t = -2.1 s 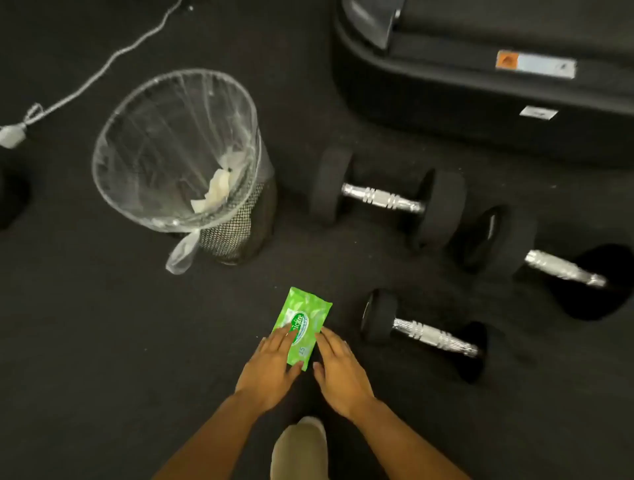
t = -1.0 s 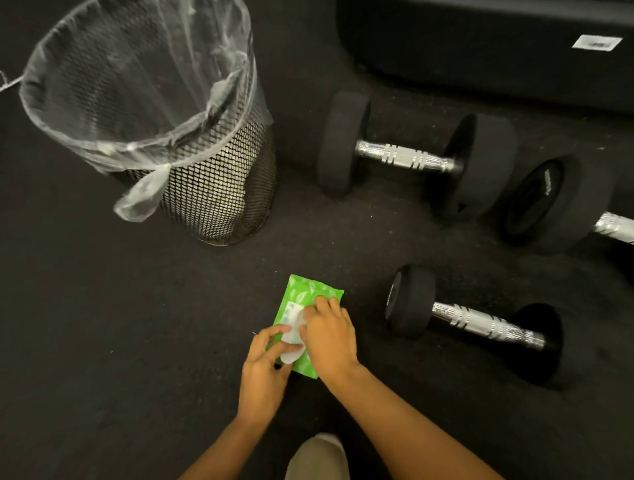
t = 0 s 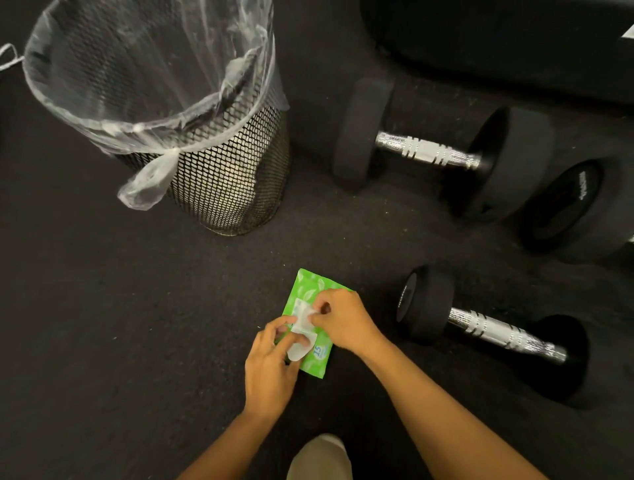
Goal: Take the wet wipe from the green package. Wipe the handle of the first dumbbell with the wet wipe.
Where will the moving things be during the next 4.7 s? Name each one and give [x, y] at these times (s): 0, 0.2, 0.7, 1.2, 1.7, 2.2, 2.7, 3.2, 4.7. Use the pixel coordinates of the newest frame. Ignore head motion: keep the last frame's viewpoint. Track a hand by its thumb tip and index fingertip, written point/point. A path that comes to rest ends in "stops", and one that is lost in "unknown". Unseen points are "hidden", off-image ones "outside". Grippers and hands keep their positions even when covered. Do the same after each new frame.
white wet wipe: [305, 311] [310, 307] [399, 196] [397, 163] [395, 139] [389, 138] [386, 137] [387, 145] [392, 136]
green wet wipe package: [312, 324] [314, 321] [360, 161] stops
left hand: [305, 361]/[307, 345] [309, 353]/[302, 327] [341, 262]/[339, 243] [383, 133]/[393, 87] [382, 135]/[396, 84] [381, 136]/[393, 84] [382, 136]/[393, 85] [383, 138]/[393, 85] [382, 144]/[392, 82]
right hand: [311, 312]/[313, 314] [317, 297]/[320, 295] [396, 189]/[390, 176] [393, 135]/[386, 126] [399, 131]/[388, 131] [394, 140]/[382, 133] [396, 138]/[384, 123] [395, 164]/[390, 137] [404, 143]/[389, 123]

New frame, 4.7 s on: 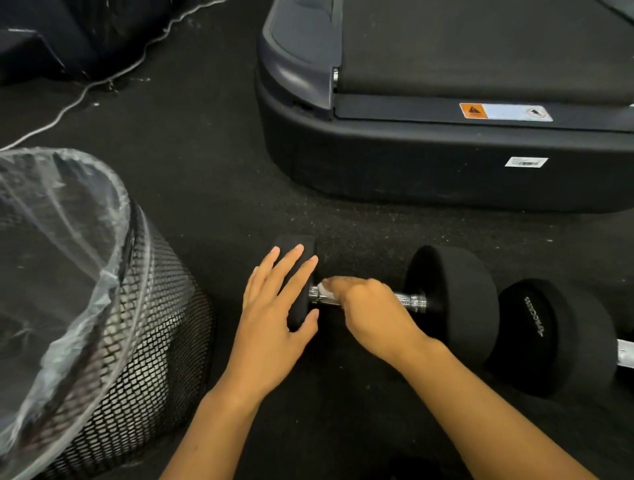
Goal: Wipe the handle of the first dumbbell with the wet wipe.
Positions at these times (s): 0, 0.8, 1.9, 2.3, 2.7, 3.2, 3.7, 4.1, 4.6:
white wet wipe: [326, 290] [319, 295] [333, 287] [333, 291] [340, 292] [328, 301] [322, 299] [327, 290] [322, 287]
right hand: [341, 297]/[319, 275] [337, 320]/[318, 289] [337, 282]/[326, 281] [337, 286]/[323, 283] [341, 283]/[329, 278] [345, 319]/[328, 289] [339, 312]/[323, 289] [340, 296]/[320, 271] [337, 296]/[318, 266]

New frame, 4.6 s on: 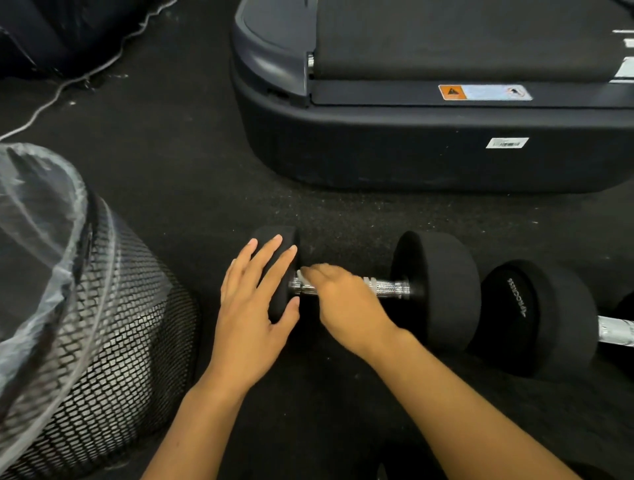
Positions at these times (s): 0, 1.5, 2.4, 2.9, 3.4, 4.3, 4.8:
white wet wipe: [305, 278] [362, 289] [383, 284] [369, 282] [371, 282] [368, 286] [350, 279]
left hand: [297, 297]/[290, 242] [346, 301]/[362, 274] [368, 290]/[384, 276] [358, 289]/[372, 272] [359, 281]/[374, 275] [350, 302]/[365, 276] [332, 303]/[342, 271]
right hand: [320, 286]/[300, 256] [421, 271]/[430, 236] stops

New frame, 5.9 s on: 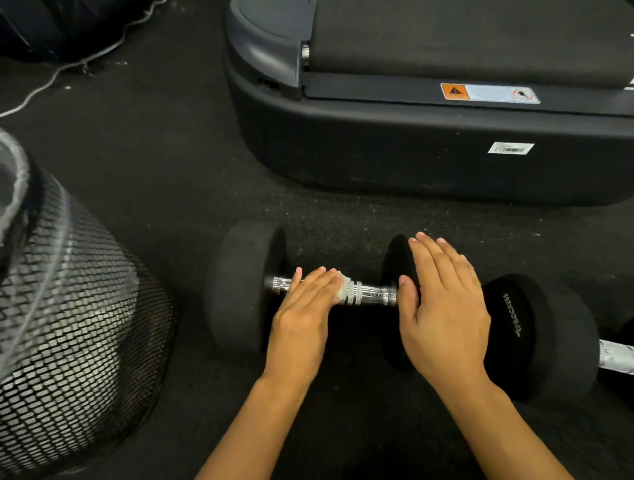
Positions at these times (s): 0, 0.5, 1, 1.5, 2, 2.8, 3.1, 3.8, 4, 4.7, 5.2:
white wet wipe: [342, 287] [353, 296] [361, 293] [361, 289] [358, 291] [357, 288] [372, 282] [386, 284] [387, 291] [386, 301] [387, 301]
left hand: [329, 298]/[338, 274] [335, 304]/[347, 285] [344, 297]/[361, 284] [343, 301]/[360, 282] [338, 298]/[355, 279] [340, 300]/[357, 282] [369, 274]/[371, 278] [384, 276]/[389, 280] [383, 281]/[391, 284] [371, 307]/[381, 290] [375, 307]/[384, 294]

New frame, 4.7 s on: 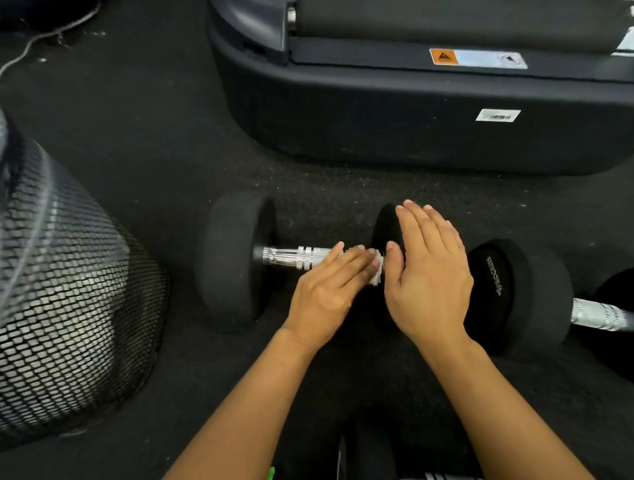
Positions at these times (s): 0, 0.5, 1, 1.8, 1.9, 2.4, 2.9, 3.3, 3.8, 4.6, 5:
white wet wipe: [374, 267] [375, 267] [376, 249] [361, 267] [373, 267] [376, 247] [376, 245] [364, 263] [375, 264] stops
left hand: [359, 274]/[370, 257] [364, 273]/[373, 260] [369, 245]/[373, 246] [348, 274]/[357, 257] [360, 273]/[367, 260] [368, 243]/[369, 243] [372, 240]/[370, 245] [356, 272]/[362, 251] [362, 274]/[371, 256] [353, 275]/[374, 250] [357, 275]/[372, 250]

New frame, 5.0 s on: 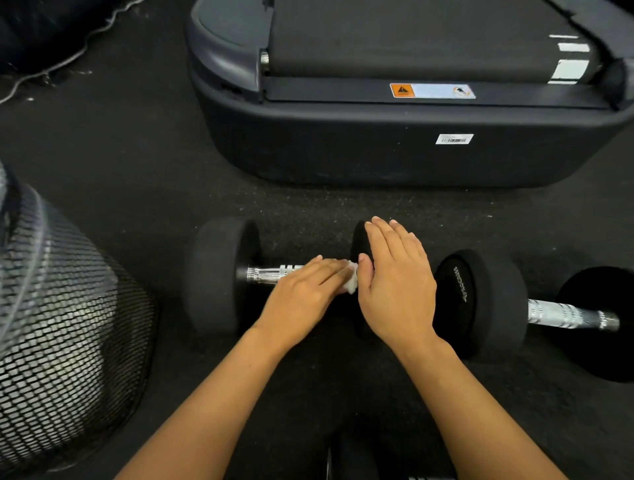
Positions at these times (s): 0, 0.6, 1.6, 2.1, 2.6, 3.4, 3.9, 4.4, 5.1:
white wet wipe: [350, 278] [309, 288] [285, 274] [288, 278] [267, 279] [262, 280] [259, 271] stops
left hand: [337, 291]/[349, 266] [310, 296]/[307, 243] [244, 291]/[224, 240] [245, 290]/[223, 239] [244, 291]/[224, 239] [246, 292]/[240, 237] [246, 289]/[238, 234] stops
right hand: [366, 252]/[371, 223] [310, 291]/[311, 278] [287, 287]/[287, 270] [299, 294]/[287, 276] [278, 294]/[265, 278] [272, 296]/[257, 280] [265, 273]/[253, 266] [263, 266]/[256, 272] [267, 287]/[255, 271]

